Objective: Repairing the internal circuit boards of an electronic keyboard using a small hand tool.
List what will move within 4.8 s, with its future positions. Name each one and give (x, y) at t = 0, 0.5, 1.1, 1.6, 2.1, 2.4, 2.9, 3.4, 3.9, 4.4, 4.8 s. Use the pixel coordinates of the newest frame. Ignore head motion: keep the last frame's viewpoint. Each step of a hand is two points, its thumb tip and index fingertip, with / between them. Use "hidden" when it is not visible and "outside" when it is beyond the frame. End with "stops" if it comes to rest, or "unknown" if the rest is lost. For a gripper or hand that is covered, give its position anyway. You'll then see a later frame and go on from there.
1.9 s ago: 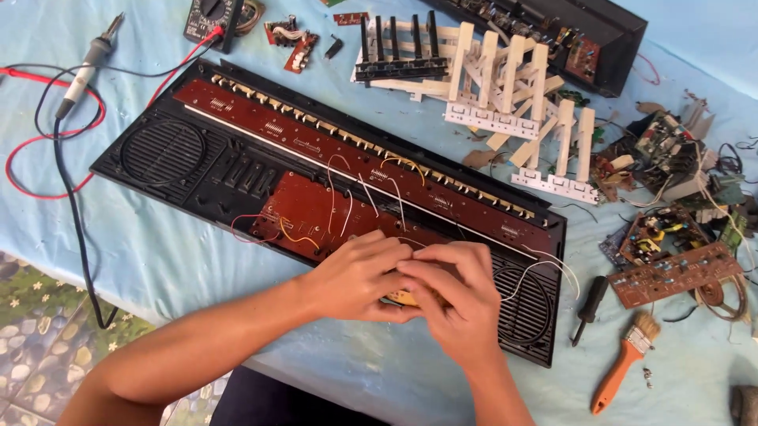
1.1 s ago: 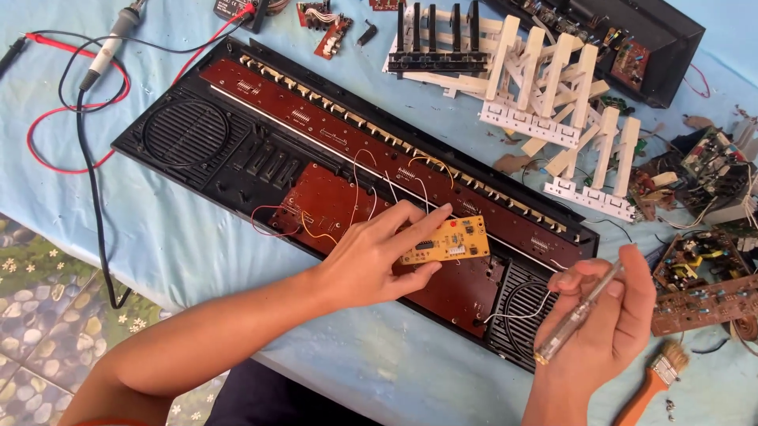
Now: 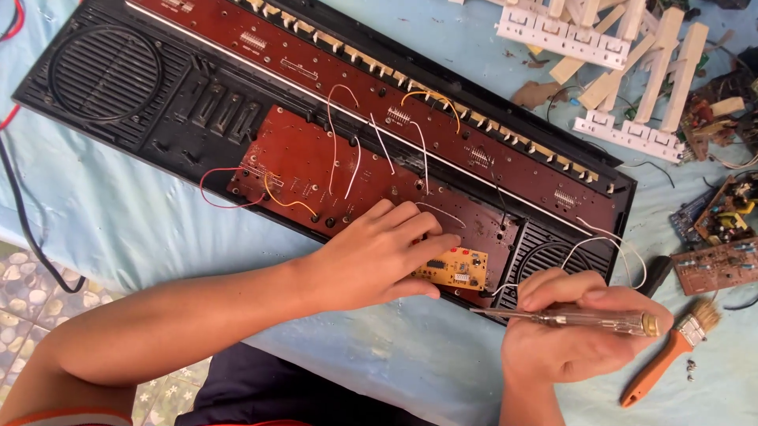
small yellow circuit board: (443, 266) (428, 265) (425, 266) (423, 266) (423, 266) (432, 267) (448, 255) (452, 253) (449, 271) (429, 258) (434, 257)
clear-handled tester screwdriver: (572, 317) (566, 302) (526, 274) (512, 296) (517, 285) (517, 277) (519, 266) (520, 259) (521, 274) (531, 296) (522, 290)
left hand: (436, 296)/(454, 240) (412, 285)/(435, 241) (409, 286)/(431, 244) (407, 284)/(431, 243) (407, 284)/(431, 242) (414, 277)/(419, 249) (425, 256)/(425, 232) (427, 254)/(423, 240) (413, 249)/(428, 249) (412, 282)/(414, 241) (422, 287)/(436, 234)
right hand: (620, 348)/(596, 298) (623, 318)/(592, 292) (553, 274)/(545, 265) (473, 262)/(482, 277) (480, 251)/(482, 271) (479, 250)/(491, 271) (479, 245)/(488, 252) (478, 238)/(490, 250) (490, 250)/(485, 260) (511, 251)/(495, 248) (487, 245)/(471, 250)

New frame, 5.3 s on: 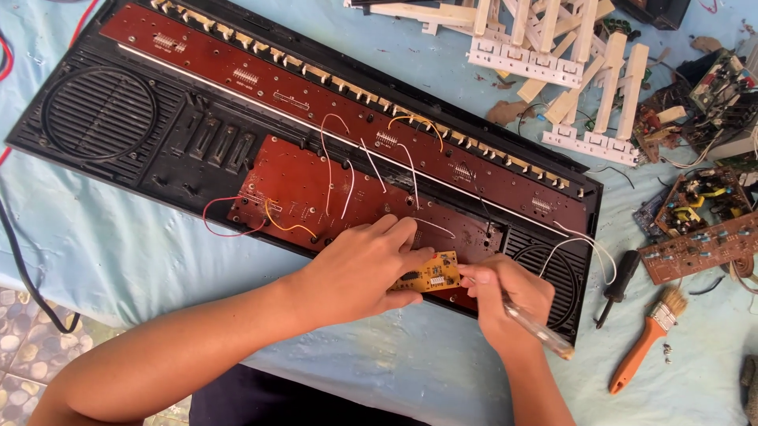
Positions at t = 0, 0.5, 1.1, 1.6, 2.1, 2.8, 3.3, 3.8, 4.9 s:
right hand: (483, 266)/(460, 271) (467, 266)/(454, 283) (465, 266)/(452, 283) (466, 267)/(452, 283) (464, 268)/(452, 286) (464, 271)/(454, 288) (463, 268)/(449, 285) (470, 262)/(451, 276) (469, 263)/(453, 284)

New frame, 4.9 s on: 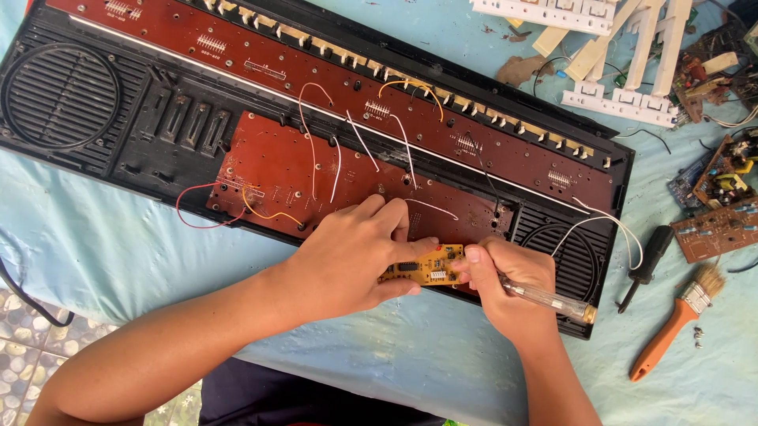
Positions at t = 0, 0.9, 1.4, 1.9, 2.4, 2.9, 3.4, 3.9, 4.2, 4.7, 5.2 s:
clear-handled tester screwdriver: (521, 290) (521, 296) (513, 306) (515, 304) (519, 301) (518, 303) (520, 302) (516, 302) (513, 306) (514, 300) (529, 304)
right hand: (474, 248)/(457, 270) (476, 249)/(455, 268) (469, 254)/(456, 275) (471, 252)/(457, 274) (476, 248)/(457, 267) (473, 251)/(459, 273) (473, 251)/(459, 273) (477, 247)/(460, 268) (472, 252)/(459, 274) (476, 248)/(459, 264) (493, 252)/(473, 245)

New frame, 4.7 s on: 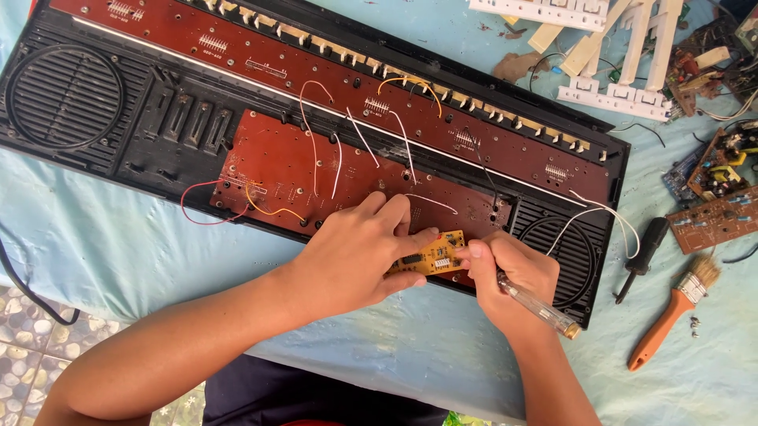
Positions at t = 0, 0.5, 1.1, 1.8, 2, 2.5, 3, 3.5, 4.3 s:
clear-handled tester screwdriver: (514, 292) (529, 296) (499, 318) stops
right hand: (477, 242)/(460, 259) (493, 245)/(474, 239) (463, 267)/(464, 277) stops

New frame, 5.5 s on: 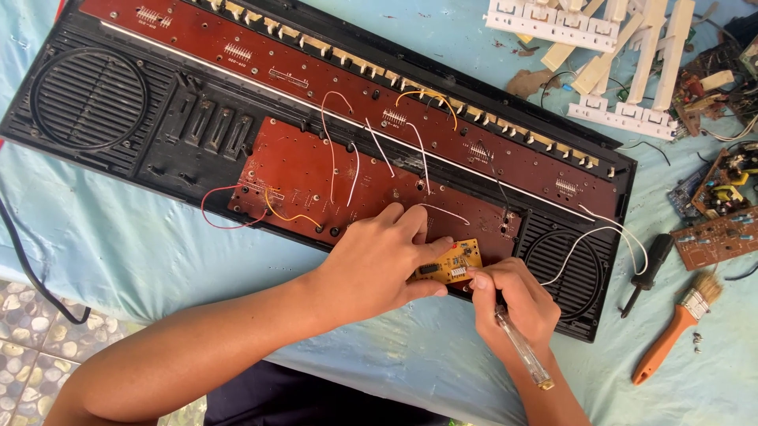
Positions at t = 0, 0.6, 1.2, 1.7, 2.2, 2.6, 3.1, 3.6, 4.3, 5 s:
small yellow circuit board: (441, 264) (441, 265) (441, 265) (440, 265) (441, 264) (441, 268) (451, 273) (482, 287) (453, 275) (465, 281)
clear-handled tester screwdriver: (509, 327) (508, 325) (518, 316) (523, 314) (544, 310) (567, 336) (593, 342) (612, 327) (581, 330) (576, 325)
left hand: (444, 292)/(448, 241) (444, 292)/(448, 241) (445, 292)/(452, 243) (445, 293)/(452, 243) (444, 295)/(453, 243) (474, 315)/(485, 264) (479, 318)/(449, 311) (690, 162)/outside (435, 304)/(424, 256) (437, 296)/(426, 254)
right hand: (478, 272)/(473, 279) (477, 271)/(475, 280) (485, 265)/(473, 275) (489, 264)/(477, 277) (514, 264)/(490, 271) (526, 309)/(518, 301) (576, 293)/(547, 294) (596, 269)/(586, 284) (554, 310)/(549, 281) (550, 308)/(543, 287)

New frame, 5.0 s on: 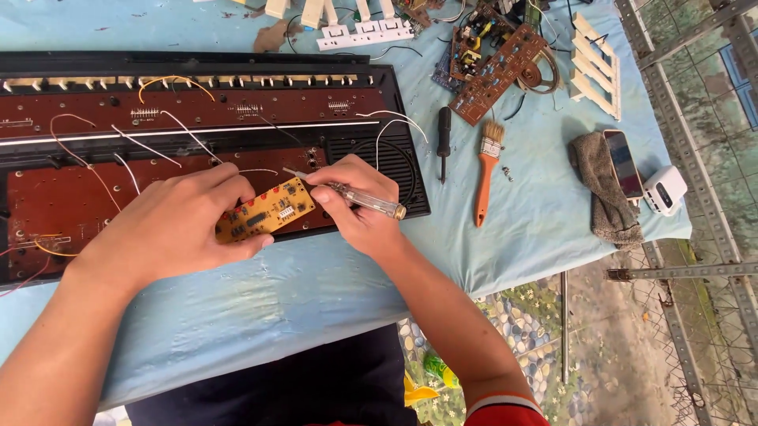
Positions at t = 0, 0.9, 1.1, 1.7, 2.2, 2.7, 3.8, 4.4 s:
small yellow circuit board: (265, 212) (266, 214) (268, 214) (260, 220) (259, 222) (259, 211) (262, 167) (260, 174)
clear-handled tester screwdriver: (348, 193) (344, 197) (345, 194) (324, 203) (304, 192) (299, 181) (362, 174) (368, 163)
left hand: (265, 241)/(241, 213) (265, 243)/(240, 211) (265, 244)/(241, 210) (259, 244)/(238, 212) (259, 244)/(233, 214) (262, 245)/(240, 210) (262, 189)/(241, 147) (266, 187)/(245, 137)
right hand: (317, 189)/(312, 179) (321, 192)/(307, 186) (320, 192)/(310, 180) (304, 204)/(295, 186) (276, 200)/(272, 171) (278, 184)/(261, 166) (356, 175)/(340, 161) (359, 162)/(356, 156)

